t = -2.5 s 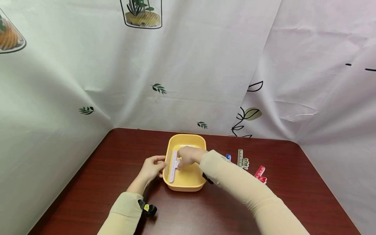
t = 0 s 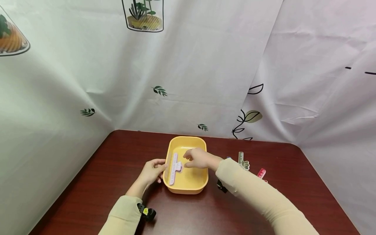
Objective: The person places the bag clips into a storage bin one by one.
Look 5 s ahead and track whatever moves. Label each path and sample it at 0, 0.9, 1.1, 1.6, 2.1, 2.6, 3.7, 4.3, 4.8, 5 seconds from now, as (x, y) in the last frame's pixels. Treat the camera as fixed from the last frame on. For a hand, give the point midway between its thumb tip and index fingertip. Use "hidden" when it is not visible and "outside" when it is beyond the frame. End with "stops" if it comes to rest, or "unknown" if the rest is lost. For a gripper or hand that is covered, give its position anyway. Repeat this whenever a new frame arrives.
right hand: (181, 163) (183, 162) (183, 162) (186, 162) (186, 162) (188, 161) (191, 160) stops

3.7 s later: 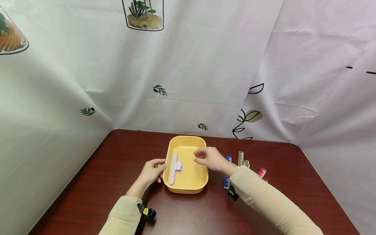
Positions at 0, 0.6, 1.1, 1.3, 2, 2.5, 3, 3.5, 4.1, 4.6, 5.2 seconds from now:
right hand: (191, 159) (192, 159) (193, 158) (194, 158) (199, 159) (202, 159) (205, 158) (209, 159) (215, 159) (218, 160) (221, 160)

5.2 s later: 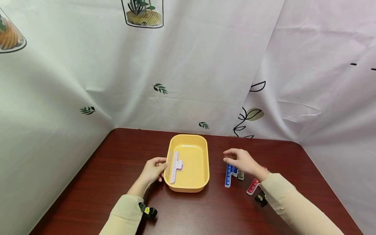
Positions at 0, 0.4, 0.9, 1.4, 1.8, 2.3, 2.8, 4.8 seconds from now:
right hand: (222, 159) (224, 161) (226, 163) (228, 166) (229, 167) (229, 168) (230, 169) (230, 171)

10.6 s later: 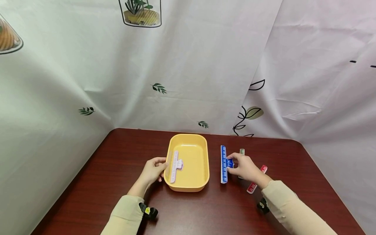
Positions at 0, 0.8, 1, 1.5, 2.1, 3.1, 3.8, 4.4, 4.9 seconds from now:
blue bag clip: (225, 164) (223, 163) (223, 164) (220, 164) (218, 162) (215, 163) (212, 164) (209, 164) (206, 163)
right hand: (225, 166) (224, 165) (223, 165) (221, 166) (218, 165) (215, 164) (212, 163) (208, 164) (205, 162)

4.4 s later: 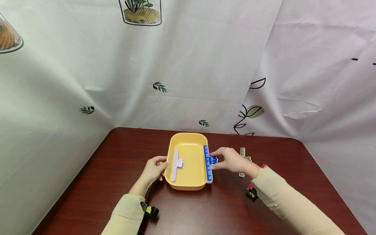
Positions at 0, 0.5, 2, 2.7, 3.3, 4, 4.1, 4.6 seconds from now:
blue bag clip: (209, 163) (206, 161) (200, 160) (194, 160) (189, 164) stops
right hand: (208, 163) (206, 161) (198, 161) (192, 161) (188, 163) (186, 165) (185, 164) (182, 164)

